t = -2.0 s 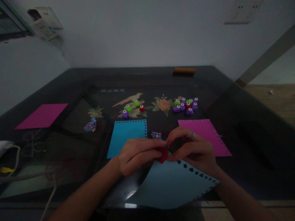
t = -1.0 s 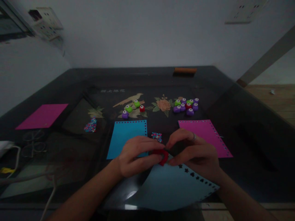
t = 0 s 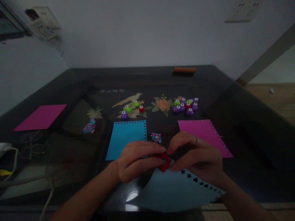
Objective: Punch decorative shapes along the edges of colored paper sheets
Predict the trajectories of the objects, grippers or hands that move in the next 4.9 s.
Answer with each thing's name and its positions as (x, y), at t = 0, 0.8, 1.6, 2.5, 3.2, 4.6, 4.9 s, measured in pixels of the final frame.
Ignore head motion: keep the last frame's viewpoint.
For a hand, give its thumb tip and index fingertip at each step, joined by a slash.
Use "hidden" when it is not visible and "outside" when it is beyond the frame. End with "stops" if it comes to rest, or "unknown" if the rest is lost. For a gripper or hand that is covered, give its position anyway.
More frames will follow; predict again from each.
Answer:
red craft punch: (165, 163) (164, 163) (164, 164) (167, 143) (164, 141) (161, 139) (161, 139)
light blue paper sheet: (173, 190) (172, 190) (172, 191) (156, 171) (172, 179) (161, 173) (161, 173)
left hand: (155, 167)/(162, 163) (161, 170)/(172, 164) (158, 170)/(173, 157) (159, 147)/(167, 136) (162, 150)/(165, 137) (162, 146)/(164, 134) (162, 147)/(164, 135)
right hand: (178, 166)/(172, 173) (180, 166)/(172, 176) (182, 167)/(172, 177) (184, 149)/(173, 155) (174, 151)/(169, 152) (172, 143)/(165, 143) (172, 143)/(164, 143)

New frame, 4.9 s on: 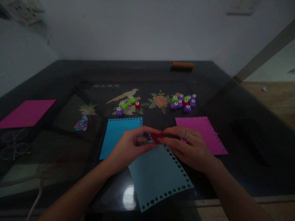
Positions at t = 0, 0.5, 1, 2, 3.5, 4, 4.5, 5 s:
left hand: (158, 146)/(160, 133) (160, 145)/(161, 133) (159, 145)/(161, 133) (159, 145)/(161, 134) (157, 142)/(157, 127) (156, 137)/(156, 131) (156, 139)/(156, 133) (156, 140)/(156, 134)
right hand: (168, 142)/(161, 141) (168, 142)/(160, 140) (167, 142)/(161, 141) (166, 141)/(160, 140) (157, 138)/(163, 143) (156, 139)/(161, 145) (155, 140)/(161, 146) (156, 141)/(160, 147)

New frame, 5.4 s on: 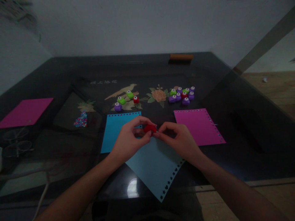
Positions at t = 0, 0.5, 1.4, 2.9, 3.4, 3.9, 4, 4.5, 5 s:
light blue paper sheet: (156, 162) (157, 164) (156, 161) (157, 162) (157, 162) (156, 162) (157, 162) (158, 161) (160, 157)
left hand: (153, 133)/(153, 126) (152, 134)/(155, 128) (155, 135)/(152, 126) (153, 136)/(157, 131) (152, 135)/(155, 128) (153, 134)/(156, 124) (154, 133)/(155, 124) (152, 134)/(157, 122) (150, 130)/(153, 120)
right hand: (153, 134)/(158, 138) (153, 134)/(158, 139) (154, 131)/(159, 135) (155, 132)/(160, 136) (155, 131)/(160, 136) (156, 130)/(160, 135) (157, 130)/(160, 135) (159, 129)/(161, 135) (163, 125)/(165, 130)

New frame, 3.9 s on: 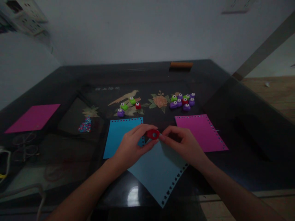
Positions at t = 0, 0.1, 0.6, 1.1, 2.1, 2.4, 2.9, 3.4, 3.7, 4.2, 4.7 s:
red craft punch: (153, 134) (153, 134) (153, 134) (150, 131) (161, 112) (171, 105) (172, 108) (177, 106) stops
light blue paper sheet: (159, 168) (159, 168) (160, 167) (162, 163) (181, 169) (182, 169) (182, 170) (181, 168) (181, 166) (178, 166) (160, 171)
left hand: (155, 140)/(157, 130) (156, 139)/(157, 131) (154, 140)/(159, 128) (152, 136)/(155, 126) (164, 113)/(166, 108) (170, 105)/(173, 103) (177, 104)/(178, 106) (181, 106)/(181, 107) (183, 106)/(183, 105) (170, 123)/(171, 126) (155, 136)/(156, 138)
right hand: (158, 136)/(162, 141) (159, 136)/(162, 141) (160, 135)/(163, 141) (165, 132)/(166, 136) (181, 136)/(179, 137) (182, 136)/(180, 138) (182, 137)/(180, 139) (182, 134)/(180, 137) (183, 133)/(181, 135) (181, 134)/(178, 135) (161, 137)/(159, 139)

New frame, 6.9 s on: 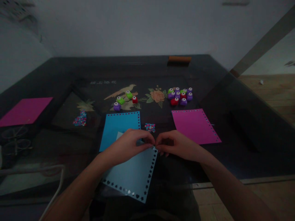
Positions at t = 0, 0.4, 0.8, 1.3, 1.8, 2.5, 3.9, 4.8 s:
light blue paper sheet: (132, 168) (132, 164) (132, 164) (132, 165) (132, 164) (129, 156) (128, 159) (138, 157)
left hand: (153, 145)/(155, 146) (152, 142)/(149, 147) (154, 145)/(152, 151) (152, 146)/(152, 151) (150, 148)/(150, 150) (149, 147)/(149, 149) (147, 127)/(147, 126) (148, 134)/(148, 137)
right hand: (155, 148)/(155, 150) (155, 145)/(155, 147) (154, 146)/(155, 147) (155, 146)/(156, 147) (156, 148)/(156, 148) (158, 147)/(158, 146) (153, 147)/(154, 148) (157, 131)/(158, 137)

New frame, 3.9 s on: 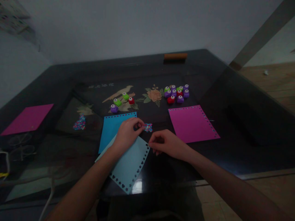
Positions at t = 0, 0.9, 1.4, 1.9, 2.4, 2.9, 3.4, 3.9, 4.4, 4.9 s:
light blue paper sheet: (124, 160) (135, 157) (142, 151) (148, 130) (140, 119) (146, 116) (147, 119) (150, 116) (164, 115) (200, 119)
left hand: (144, 127)/(144, 127) (144, 135)/(145, 137) (137, 129)/(137, 129) (137, 127)/(138, 125) (130, 117)/(130, 117) (130, 122)/(129, 118) (122, 112)/(121, 102) (132, 117)/(131, 119) (140, 119)/(143, 122) (174, 132)/(180, 127)
right hand: (149, 146)/(150, 147) (152, 131)/(154, 137) (156, 129)/(161, 132) (169, 112)/(170, 115) (164, 120)/(164, 116) (177, 107)/(168, 114) (168, 116)/(171, 109) (168, 115)/(170, 109) (182, 110)/(186, 108) (215, 116)/(217, 112)

